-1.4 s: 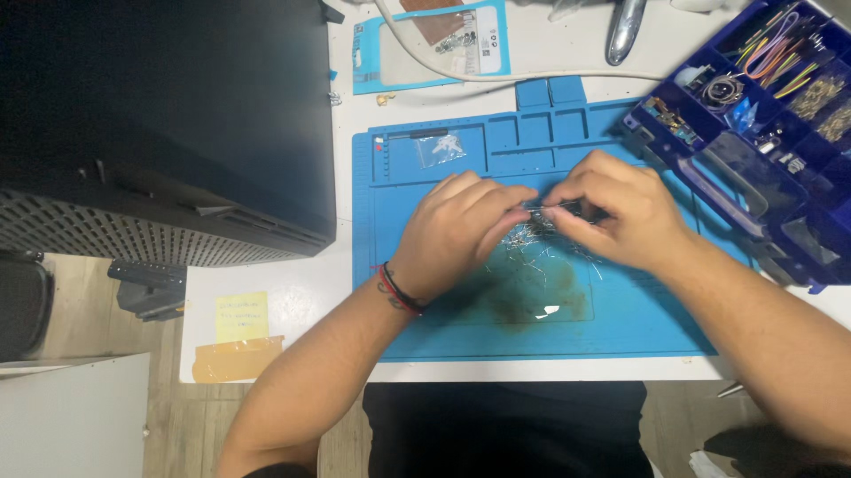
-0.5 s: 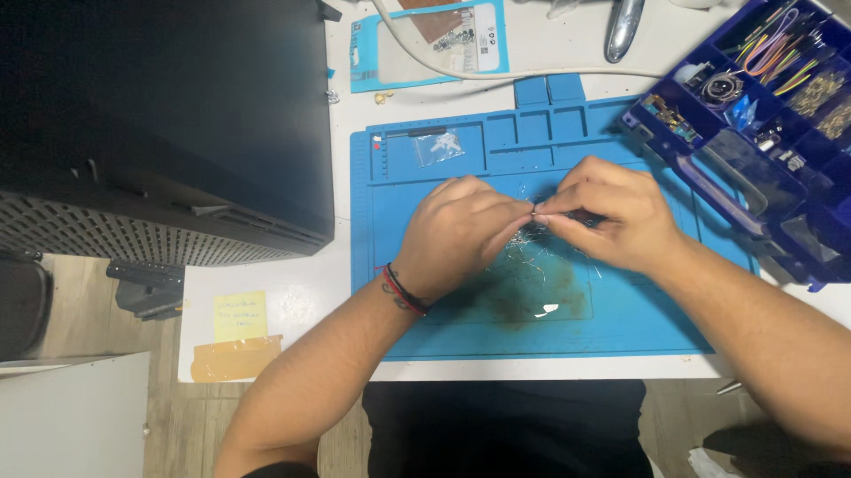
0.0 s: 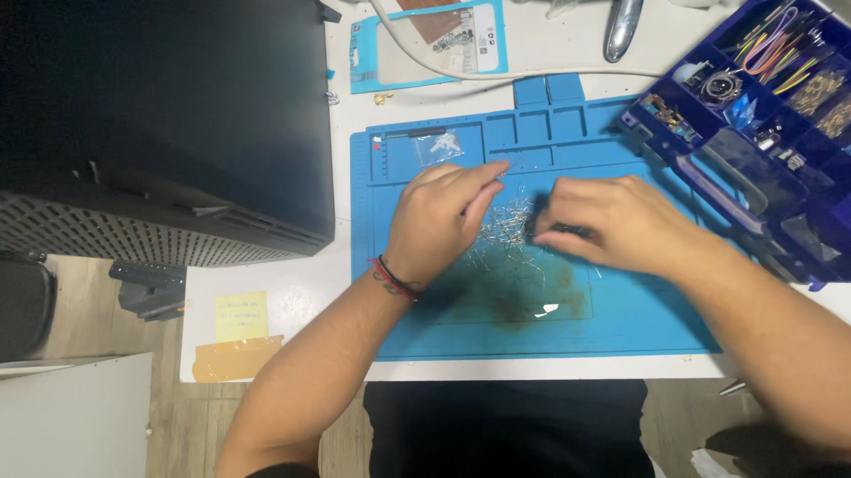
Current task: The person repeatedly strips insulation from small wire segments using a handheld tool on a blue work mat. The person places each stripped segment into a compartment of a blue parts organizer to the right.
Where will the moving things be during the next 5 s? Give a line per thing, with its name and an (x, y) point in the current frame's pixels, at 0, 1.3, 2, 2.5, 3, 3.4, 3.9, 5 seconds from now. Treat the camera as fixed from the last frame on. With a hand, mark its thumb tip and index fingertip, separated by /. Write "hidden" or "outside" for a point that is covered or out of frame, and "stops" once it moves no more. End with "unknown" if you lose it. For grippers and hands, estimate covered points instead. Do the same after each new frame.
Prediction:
left hand: (496, 186)/(503, 170) (523, 213)/(529, 207) (521, 207)/(524, 204) (522, 203)/(526, 199) (520, 204)/(523, 200) (524, 207)/(528, 201) (522, 208)/(532, 199) (535, 216)/(531, 182)
right hand: (539, 234)/(545, 230) (544, 216)/(550, 207) (539, 200)/(543, 198) (537, 204)/(549, 210) (540, 200)/(541, 201) (537, 204)/(541, 207) (534, 202)/(535, 201) (785, 69)/(789, 71)

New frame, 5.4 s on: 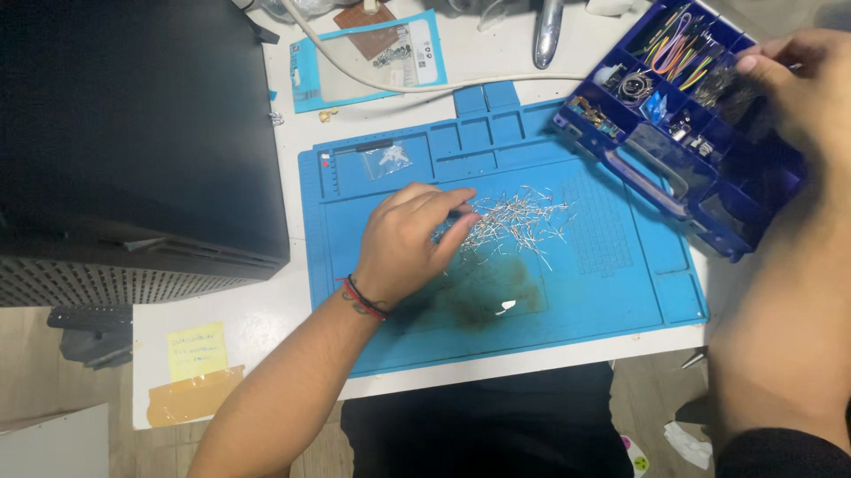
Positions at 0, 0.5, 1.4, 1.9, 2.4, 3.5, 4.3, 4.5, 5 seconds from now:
thin silver wire segment: hidden hidden hidden hidden (470, 214) (477, 216) (481, 224) stops
left hand: (474, 216)/(471, 197) (454, 210)/(463, 197) (394, 228)/(404, 222) (411, 242)/(411, 235) (451, 212)/(456, 205) (469, 215)/(473, 212) (476, 228)/(478, 206) (474, 228)/(481, 221) (474, 229)/(481, 225)
right hand: (739, 61)/(745, 59) (753, 85)/(742, 47) (619, 106)/(618, 59) (462, 275)/(449, 231) (476, 232)/(482, 201) (478, 217)/(483, 216) (484, 221)/(485, 217) stops

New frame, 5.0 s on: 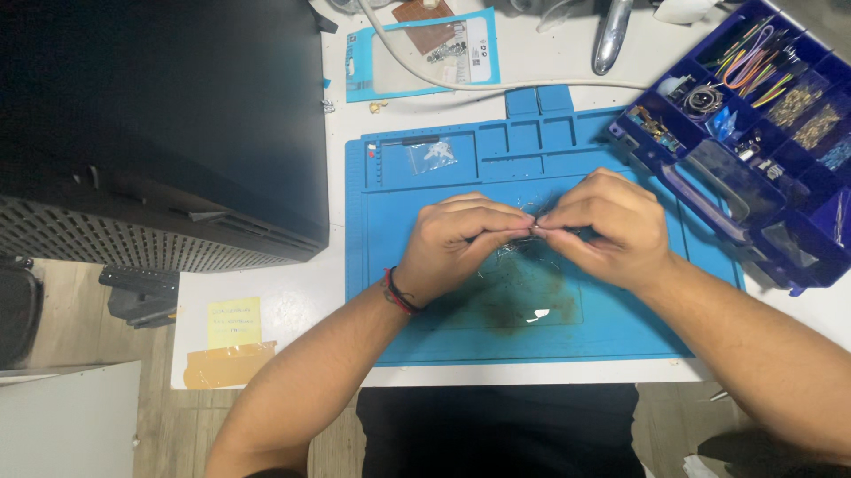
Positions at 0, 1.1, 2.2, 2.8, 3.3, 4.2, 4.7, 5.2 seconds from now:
thin silver wire segment: (535, 228) (832, 88) hidden hidden hidden hidden hidden hidden
thin silver wire segment: hidden hidden hidden hidden (507, 222) (528, 219) (526, 218) (534, 224)
left hand: (523, 231)/(531, 228) (517, 215)/(516, 214) (469, 244)/(471, 235) (491, 239)/(481, 217) (494, 224)/(497, 215) (521, 225)/(526, 219) (521, 224)/(518, 210) (528, 229)/(528, 222)
right hand: (535, 225)/(539, 226) outside (513, 254)/(519, 235) (514, 232)/(521, 229) (517, 230)/(519, 217) (530, 218)/(535, 214) (530, 218)/(535, 210) (541, 213)/(539, 215)

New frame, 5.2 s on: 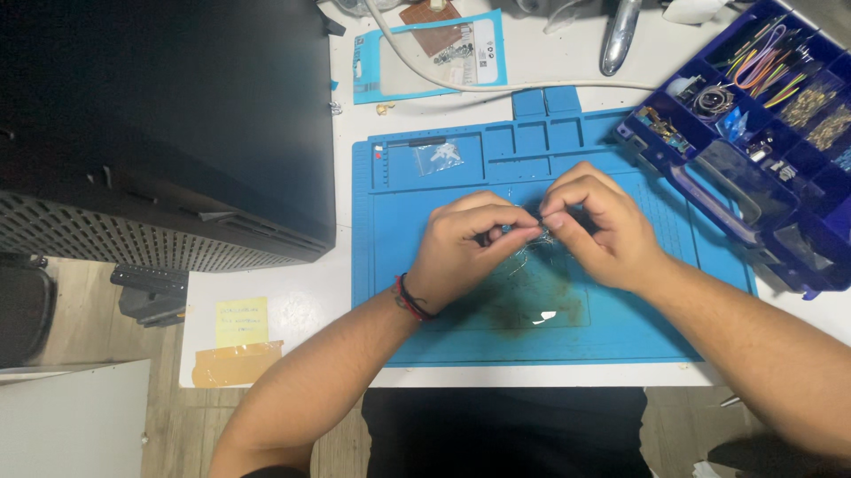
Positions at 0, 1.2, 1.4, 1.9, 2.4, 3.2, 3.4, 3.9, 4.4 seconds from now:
thin silver wire segment: (541, 224) (531, 216) (534, 218) (542, 235) (540, 227) outside hidden hidden hidden
left hand: (535, 229)/(535, 222) (526, 220)/(526, 211) (527, 218)/(525, 212) (538, 239)/(542, 233) (529, 233)/(531, 222) (533, 224)/(532, 216) (534, 229)/(532, 212) (462, 233)/(475, 221) (449, 246)/(456, 225)
right hand: (548, 213)/(547, 215) (536, 217)/(540, 212) (538, 218)/(543, 214) (540, 238)/(551, 234) (550, 225)/(553, 224) outside outside (596, 205)/(596, 174) (523, 270)/(518, 228)

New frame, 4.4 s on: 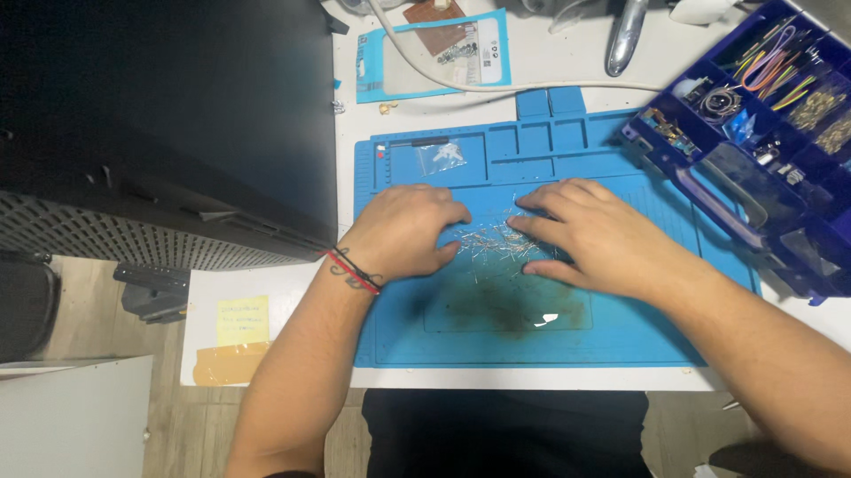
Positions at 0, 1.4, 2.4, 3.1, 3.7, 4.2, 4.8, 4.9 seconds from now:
left hand: (451, 246)/(458, 225) (475, 236)/(462, 232) (521, 221)/(526, 215) (523, 223)/(536, 218) (522, 208)/(526, 201) (527, 223)/(530, 221) stops
right hand: (525, 271)/(521, 229) (532, 229)/(528, 209) (546, 209)/(546, 205) (546, 209)/(541, 208) (547, 211)/(561, 199) (538, 224)/(552, 221) (543, 220)/(548, 217) (542, 218)/(547, 215)

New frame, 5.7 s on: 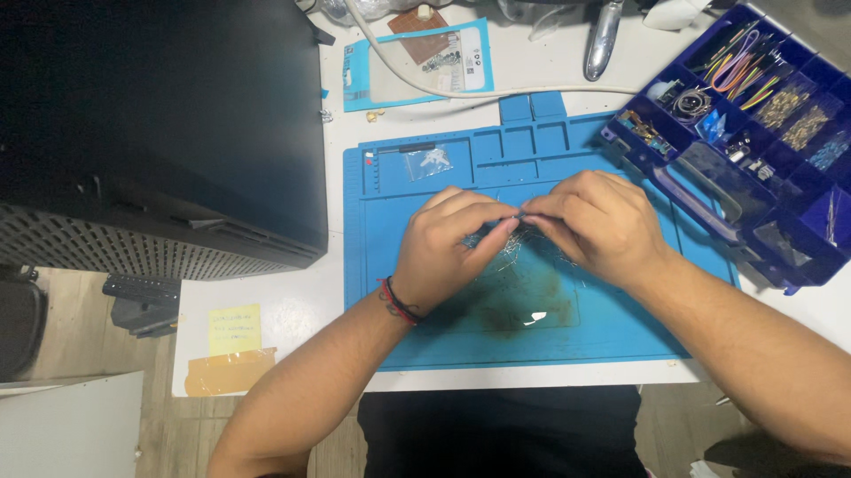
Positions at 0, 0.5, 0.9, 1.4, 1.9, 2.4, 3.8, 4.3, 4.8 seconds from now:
left hand: (513, 218)/(516, 213) (515, 222)/(518, 214) (509, 215)/(513, 211) (514, 223)/(514, 218) (510, 219)/(518, 214) (516, 221)/(520, 216) (526, 227)/(518, 223) (485, 220)/(472, 207) (512, 230)/(512, 214)
right hand: (530, 209)/(530, 205) (526, 212)/(532, 210) (531, 210)/(533, 207) (525, 217)/(524, 215) (528, 215)/(529, 212) (529, 219)/(528, 197) outside (526, 250)/(523, 220) (524, 220)/(531, 218)

